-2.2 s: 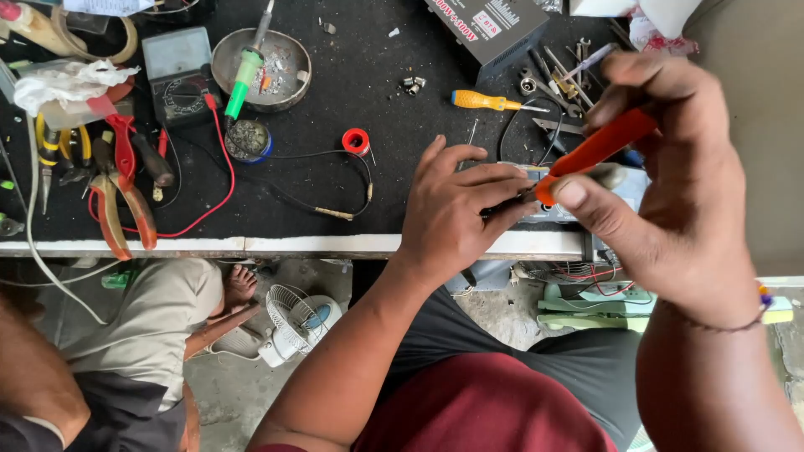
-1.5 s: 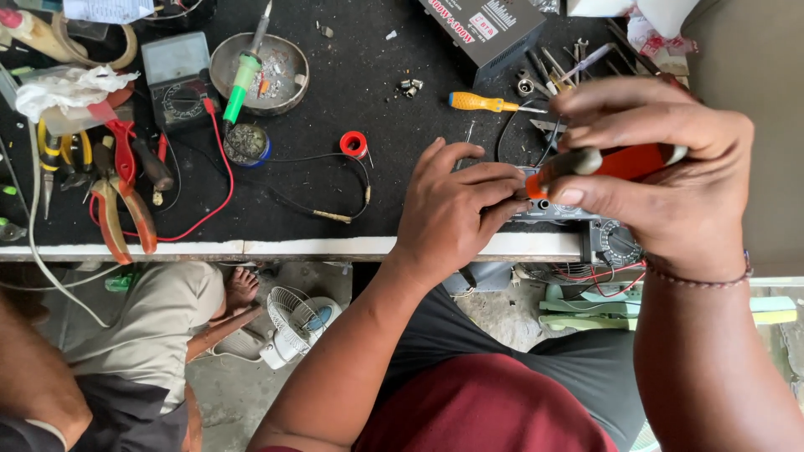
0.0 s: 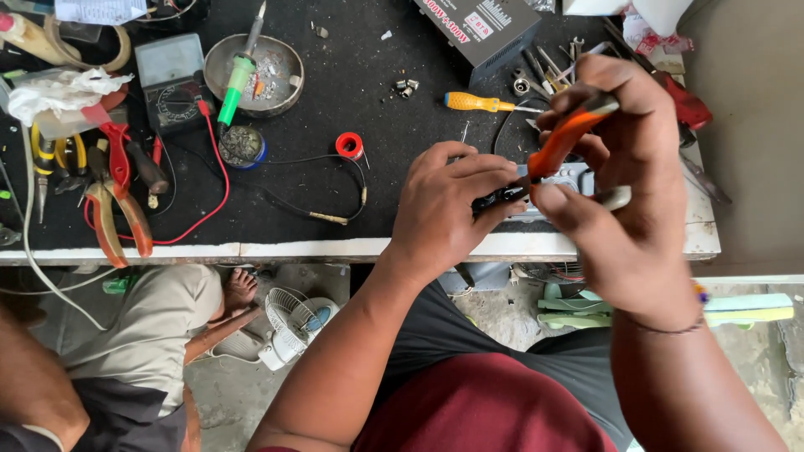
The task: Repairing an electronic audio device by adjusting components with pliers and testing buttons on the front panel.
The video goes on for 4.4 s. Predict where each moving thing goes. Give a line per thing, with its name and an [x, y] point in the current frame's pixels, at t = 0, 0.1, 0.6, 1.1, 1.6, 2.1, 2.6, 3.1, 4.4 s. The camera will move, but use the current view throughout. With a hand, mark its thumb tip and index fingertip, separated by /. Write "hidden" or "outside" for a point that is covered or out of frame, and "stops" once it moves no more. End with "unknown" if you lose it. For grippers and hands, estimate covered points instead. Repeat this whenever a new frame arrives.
orange-handled pliers with grey tips: [559, 153] [552, 163] [583, 151] [579, 141] [563, 155] [559, 142] [550, 152] [584, 133] [554, 133]
left hand: [524, 204]/[518, 177] [524, 205]/[516, 179] [525, 198]/[521, 175] [523, 198]/[520, 179] [523, 198]/[514, 184] [522, 197]/[521, 165] [524, 198]/[524, 162] [521, 193]/[522, 168] [516, 181]/[522, 164]
right hand: [543, 191]/[585, 92] [570, 212]/[573, 83] [517, 162]/[619, 114] [531, 172]/[571, 47] [581, 142]/[537, 125] [546, 139]/[584, 71] [569, 199]/[561, 60] [533, 176]/[619, 87] [554, 154]/[573, 47]

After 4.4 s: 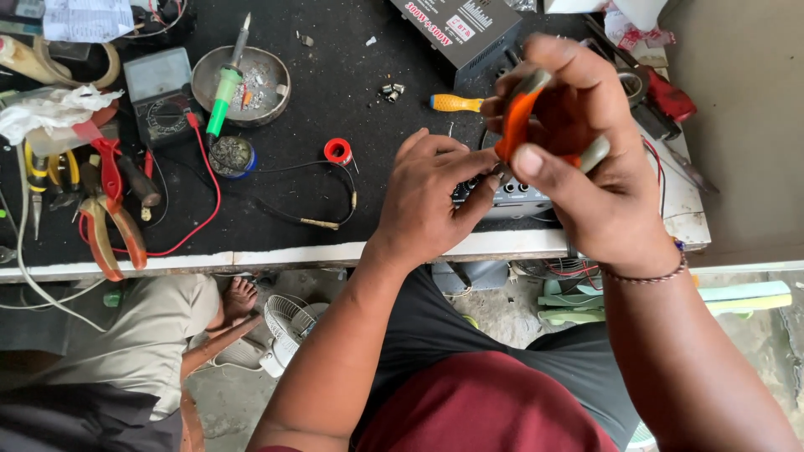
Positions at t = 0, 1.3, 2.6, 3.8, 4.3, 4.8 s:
orange-handled pliers with grey tips: [521, 132] [561, 129] [544, 140] [522, 132] [547, 115] [544, 119]
right hand: [523, 153]/[535, 48] [479, 160]/[580, 104] [595, 100]/[513, 97] [542, 160]/[529, 45] [510, 154]/[569, 62] [495, 136]/[587, 70]

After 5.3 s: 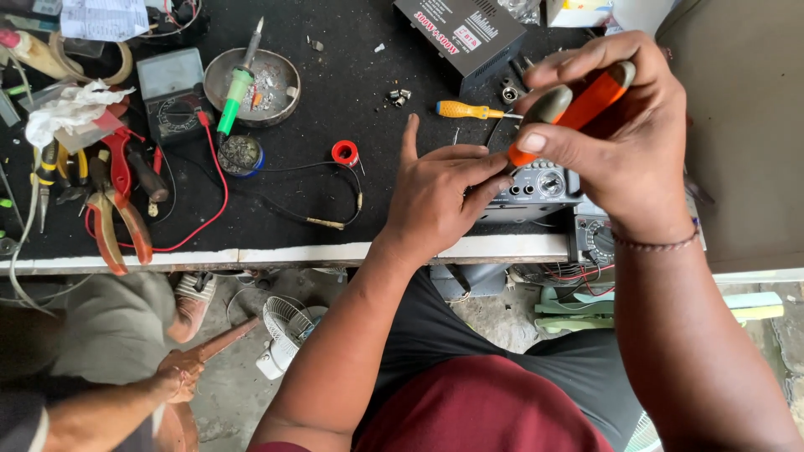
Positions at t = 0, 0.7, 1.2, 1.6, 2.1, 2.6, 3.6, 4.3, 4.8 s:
orange-handled pliers with grey tips: [559, 123] [544, 123] [543, 122] [545, 124] [542, 129] [532, 120] [537, 124] [565, 127] [551, 137]
left hand: [507, 183]/[513, 158] [508, 180]/[511, 163] [508, 179]/[514, 160] [506, 182]/[511, 156] [502, 172]/[508, 156] [516, 183]/[510, 160] [487, 173]/[510, 158] [524, 194]/[514, 166] [517, 180]/[517, 161]
right hand: [523, 142]/[575, 79] [555, 130]/[528, 80] [548, 136]/[523, 84] [549, 136]/[523, 92] [531, 100]/[532, 72] [517, 128]/[533, 57] [546, 159]/[560, 56] [499, 140]/[618, 79] [581, 153]/[530, 90]

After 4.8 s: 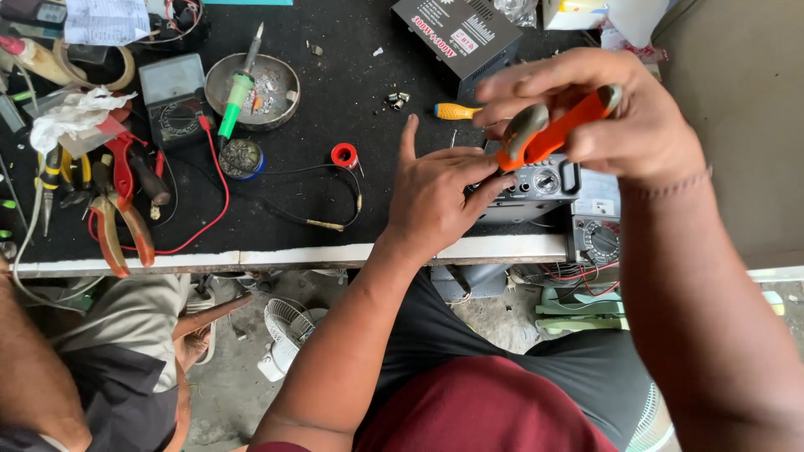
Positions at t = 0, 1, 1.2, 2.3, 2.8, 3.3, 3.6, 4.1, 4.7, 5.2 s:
orange-handled pliers with grey tips: [543, 138] [524, 134] [524, 129] [544, 125] [535, 137] [529, 144] [526, 143] [524, 141] [659, 160] [606, 204]
left hand: [513, 181]/[513, 162] [512, 177]/[506, 161] [500, 166]/[503, 166] [486, 166]/[502, 153] [485, 167]/[496, 165] [482, 172]/[493, 161] [481, 168]/[499, 169] [484, 167]/[497, 169] [493, 187]/[501, 173] [500, 176]/[499, 174]
right hand: [572, 154]/[521, 93] [576, 54]/[509, 70] [568, 52]/[505, 72] [628, 53]/[566, 20] [609, 85]/[548, 62] [563, 103]/[521, 105] [576, 92]/[527, 94] [571, 83]/[524, 94] [607, 158]/[624, 123] [572, 188]/[579, 159]

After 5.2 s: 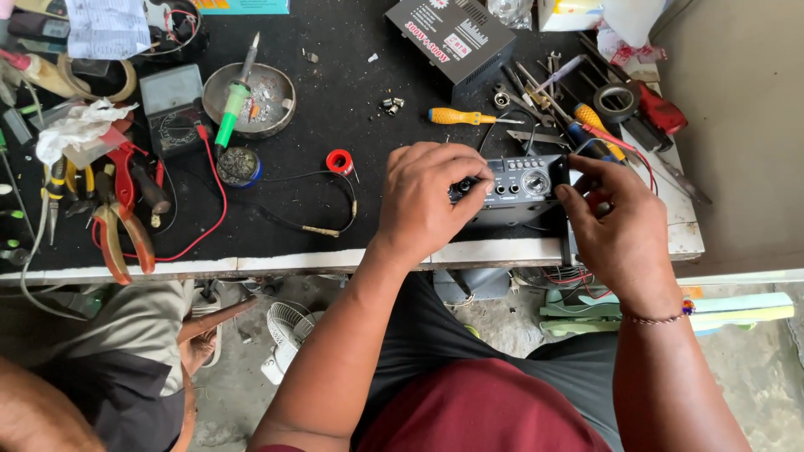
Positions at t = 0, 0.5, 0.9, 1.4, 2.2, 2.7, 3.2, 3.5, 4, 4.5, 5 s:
orange-handled pliers with grey tips: [598, 207] [600, 208] [645, 252] [506, 265] [502, 265] [506, 266] [569, 191] [516, 159] [515, 151] [493, 152] [489, 153]
left hand: [489, 181]/[488, 179] [464, 199]/[476, 165] [461, 208]/[456, 188] [460, 220]/[456, 192] [463, 219]/[461, 191] [464, 216]/[470, 181] [471, 224]/[469, 183] [478, 209]/[480, 177] [474, 198]/[475, 179] [477, 206]/[476, 169] [481, 213]/[477, 170]
right hand: [563, 191]/[570, 162] [563, 195]/[568, 162] [676, 210]/[666, 169] [468, 260]/[468, 193] [462, 263]/[461, 204] [465, 263]/[461, 206] [635, 137]/[658, 53] [565, 95]/[559, 48] [553, 101]/[542, 72] [534, 126]/[523, 54] [526, 130]/[506, 66]

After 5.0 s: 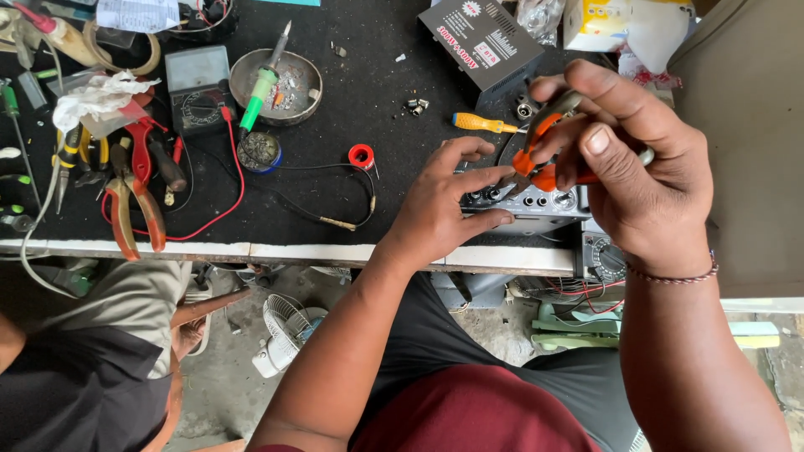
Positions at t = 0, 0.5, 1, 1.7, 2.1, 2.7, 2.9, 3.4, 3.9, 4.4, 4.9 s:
orange-handled pliers with grey tips: [545, 156] [544, 155] [540, 154] [548, 132] [554, 134] [535, 141] [535, 144] [532, 120] [526, 133] [546, 120] [560, 117]
left hand: [510, 217]/[511, 175] [512, 216]/[509, 173] [525, 202]/[511, 173] [513, 193]/[514, 164] [518, 190]/[502, 182] [518, 188]/[512, 173] [517, 187]/[514, 168] [510, 192]/[509, 163] [514, 192]/[509, 164] [510, 187]/[507, 167] [516, 199]/[513, 160]
right hand: [588, 136]/[572, 73] [587, 128]/[568, 90] [565, 119]/[567, 84] [511, 166]/[566, 84] [486, 140]/[571, 84] [540, 140]/[505, 94] [529, 130]/[513, 92] [509, 108]/[539, 56] [539, 157]/[533, 57] [498, 134]/[566, 70] [534, 109]/[604, 35]

